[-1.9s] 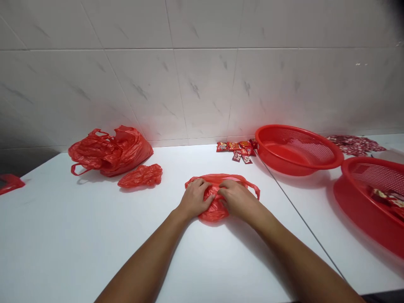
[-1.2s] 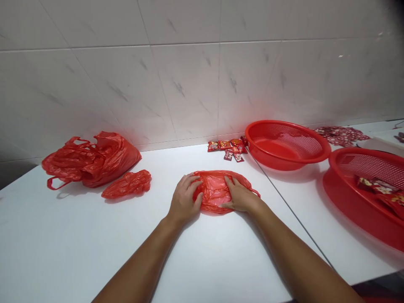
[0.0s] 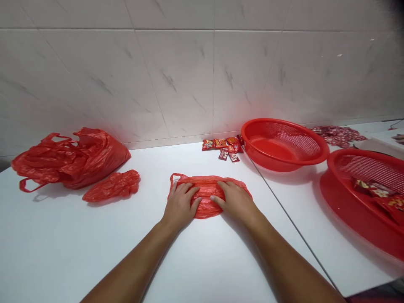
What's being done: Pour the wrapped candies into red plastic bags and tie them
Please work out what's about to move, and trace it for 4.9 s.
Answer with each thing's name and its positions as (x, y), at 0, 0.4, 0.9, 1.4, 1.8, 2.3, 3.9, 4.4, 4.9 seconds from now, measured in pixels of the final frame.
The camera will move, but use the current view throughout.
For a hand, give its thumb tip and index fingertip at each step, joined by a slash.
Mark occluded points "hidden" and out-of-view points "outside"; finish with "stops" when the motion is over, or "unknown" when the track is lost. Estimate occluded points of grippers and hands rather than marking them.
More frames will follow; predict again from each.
red plastic bag: (208, 195) (206, 193) (204, 199) (205, 196) (203, 198) (200, 195) (205, 201) stops
red plastic colander basket: (371, 195) (371, 195) (371, 195) (371, 195) (371, 195) (371, 195) hidden hidden (380, 173)
pile of wrapped candies: (379, 194) (379, 194) (379, 194) (379, 194) (379, 194) (379, 194) hidden hidden (313, 167)
right hand: (213, 196)/(216, 185) (208, 206)/(213, 194) (215, 190)/(214, 187) (210, 197)/(205, 187) (208, 219)/(207, 184) (195, 206)/(199, 185) unknown

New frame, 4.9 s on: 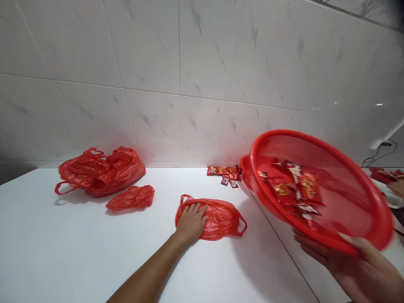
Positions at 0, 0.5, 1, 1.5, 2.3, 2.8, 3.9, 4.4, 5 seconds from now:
red plastic bag: (211, 219) (196, 225) (199, 234) (199, 228) (197, 222) (200, 228) (205, 218) stops
red plastic colander basket: (319, 192) (220, 177) (206, 181) (216, 175) (213, 173) (202, 176) (328, 163) (365, 235) (329, 220)
pile of wrapped candies: (292, 190) (219, 187) (210, 189) (219, 184) (220, 190) (207, 211) (212, 223) stops
left hand: (206, 216)/(207, 205) (191, 221)/(191, 209) (192, 220)/(195, 213) (183, 210)/(182, 206) (178, 219)/(178, 197) (186, 219)/(181, 200) (194, 221)/(191, 207) (216, 261)/(226, 263) (203, 223)/(204, 207)
right hand: (334, 231)/(313, 225) (238, 199)/(230, 200) (226, 207)/(222, 209) (226, 207)/(227, 213) (228, 207)/(228, 210) (230, 206)/(232, 194) (340, 220)/(328, 210) (364, 259)/(357, 246) (276, 232)/(273, 225)

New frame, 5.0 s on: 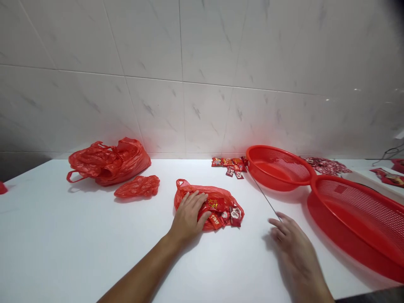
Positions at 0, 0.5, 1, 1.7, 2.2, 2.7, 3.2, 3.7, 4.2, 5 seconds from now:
red plastic bag: (209, 206) (206, 203) (201, 200) (208, 195) (207, 195) (217, 183) (217, 183) (202, 197) stops
pile of wrapped candies: (219, 212) (206, 207) (203, 199) (206, 196) stops
handful of red candy packets: hidden hidden (187, 197) (177, 195) (177, 195) (183, 200) (173, 198) (244, 152) (242, 159) (232, 175)
left hand: (206, 212)/(208, 196) (188, 212)/(197, 197) (190, 194)/(187, 189) (183, 197)/(174, 191) (183, 197)/(177, 192) (182, 199)/(180, 196) (168, 191)/(186, 191) (188, 199)/(178, 187) (181, 201)/(182, 188) (183, 200)/(183, 189)
right hand: (282, 222)/(278, 215) (232, 199)/(236, 197) (216, 183)/(215, 176) (228, 179)/(226, 176) (236, 187)/(228, 185) (188, 210)/(180, 187) (182, 199)/(178, 195) (240, 154)/(241, 147) (239, 160)/(240, 157) (232, 176)/(235, 171)

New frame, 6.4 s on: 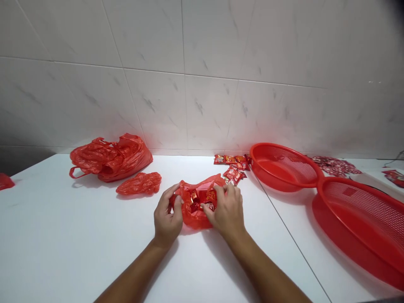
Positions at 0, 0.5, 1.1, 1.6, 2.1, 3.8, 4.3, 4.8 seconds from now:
red plastic bag: (198, 205) (216, 185) (260, 274) (232, 283) (254, 293) outside hidden hidden
left hand: (180, 198)/(178, 186) (168, 135)/(167, 138) (240, 174)/(240, 176) (218, 199)/(221, 200) (241, 242)/(235, 201) (174, 290)/(166, 233) unknown
right hand: (211, 200)/(217, 194) (255, 147)/(255, 158) (207, 210)/(209, 192) (226, 184)/(218, 199) (243, 230)/(242, 240) (140, 286)/(148, 293) (216, 198)/(215, 184) (235, 188)/(235, 185)

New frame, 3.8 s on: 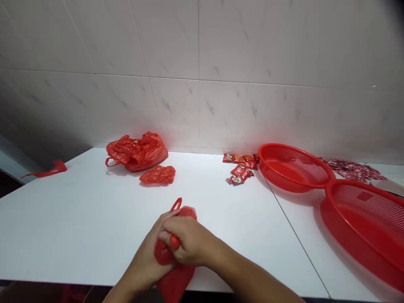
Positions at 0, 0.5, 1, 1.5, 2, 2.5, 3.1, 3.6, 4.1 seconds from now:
red plastic bag: (158, 176) (158, 176) (158, 176) (213, 175) (215, 182) (214, 186) (215, 184) (209, 192) (212, 200)
right hand: (161, 242)/(167, 246) (222, 189)/(222, 177) (241, 183)/(241, 180) (230, 187)/(232, 175) (239, 178)/(234, 182) (227, 189)/(224, 181) (240, 187)/(244, 187) (235, 186)/(233, 177) (215, 202)/(215, 200)

